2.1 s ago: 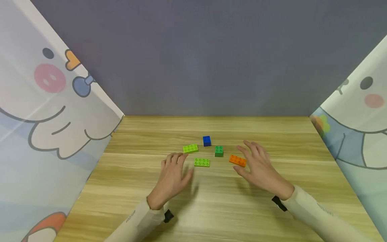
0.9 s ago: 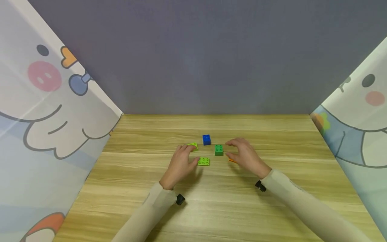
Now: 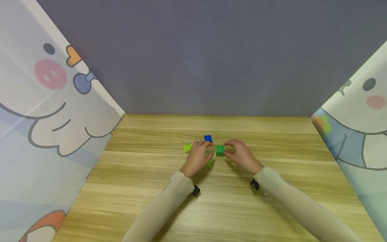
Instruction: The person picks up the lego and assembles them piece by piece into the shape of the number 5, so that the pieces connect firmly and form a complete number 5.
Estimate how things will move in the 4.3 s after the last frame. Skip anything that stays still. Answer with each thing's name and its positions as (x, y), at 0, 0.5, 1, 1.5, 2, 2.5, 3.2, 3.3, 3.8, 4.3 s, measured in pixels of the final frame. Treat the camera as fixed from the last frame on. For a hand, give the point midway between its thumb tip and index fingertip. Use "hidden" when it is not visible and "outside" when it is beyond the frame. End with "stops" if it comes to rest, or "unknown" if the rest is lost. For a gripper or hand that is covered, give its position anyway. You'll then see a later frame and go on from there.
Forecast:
dark green square brick: (220, 151) (220, 151) (221, 150) (221, 149) (222, 149) (220, 148) (215, 147) (214, 147) (209, 151) (203, 154)
left hand: (213, 151) (217, 151) (219, 151) (220, 151) (221, 151) (219, 150) (214, 149) (213, 150) (207, 153) (201, 156)
right hand: (225, 151) (223, 152) (223, 151) (223, 151) (224, 151) (222, 150) (217, 149) (216, 150) (210, 153) (204, 156)

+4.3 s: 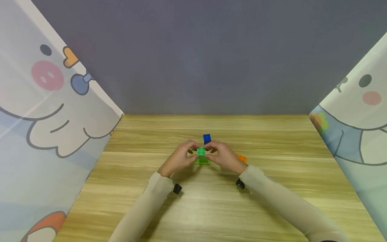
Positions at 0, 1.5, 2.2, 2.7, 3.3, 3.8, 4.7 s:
dark green square brick: (201, 153) (207, 157) (206, 157) (207, 158) (206, 157) (208, 158) (216, 162)
lime green flat plate: (203, 162) (203, 162) (203, 162) (203, 162) (203, 162) (207, 163) (214, 166)
left hand: (199, 154) (206, 159) (205, 159) (205, 159) (204, 160) (207, 162) (215, 164)
right hand: (203, 154) (208, 159) (207, 160) (207, 160) (207, 160) (209, 162) (218, 164)

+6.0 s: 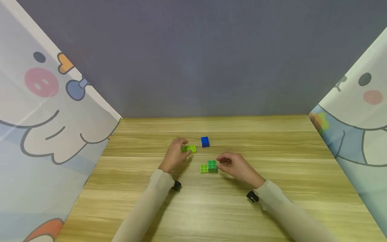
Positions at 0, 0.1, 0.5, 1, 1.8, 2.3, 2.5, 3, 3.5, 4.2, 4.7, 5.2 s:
lime green long brick: (189, 149) (189, 149) (189, 149) (188, 149) (188, 150) (189, 150) (189, 150) (192, 148) (199, 151) (208, 157) (209, 162) (208, 162)
left hand: (188, 149) (188, 149) (187, 150) (185, 153) (183, 153) (183, 153) (183, 153) (186, 152) (193, 154) (202, 160) (203, 166) (202, 166)

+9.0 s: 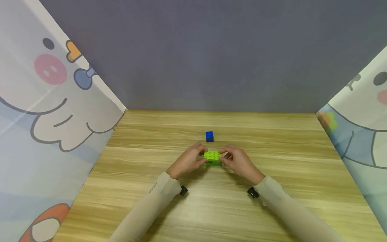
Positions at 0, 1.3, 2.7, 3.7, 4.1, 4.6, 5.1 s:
blue square brick: (209, 136) (209, 136) (210, 138) (209, 138) (209, 139) (208, 142) (205, 146)
left hand: (208, 159) (199, 146) (209, 137) (208, 138) (208, 139) (207, 143) (203, 148)

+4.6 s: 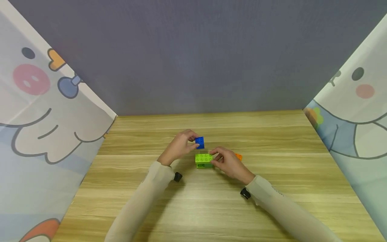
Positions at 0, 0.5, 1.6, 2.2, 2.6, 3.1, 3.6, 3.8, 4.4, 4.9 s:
blue square brick: (200, 143) (197, 146) (197, 155) (199, 155) (199, 155) (199, 155) stops
left hand: (199, 144) (195, 148) (196, 157) (198, 156) (199, 157) (199, 157) (198, 156) (198, 155) stops
right hand: (210, 161) (210, 161) (210, 161) (210, 160) (210, 160) (210, 160) (209, 160) (210, 159) (213, 154) (232, 156)

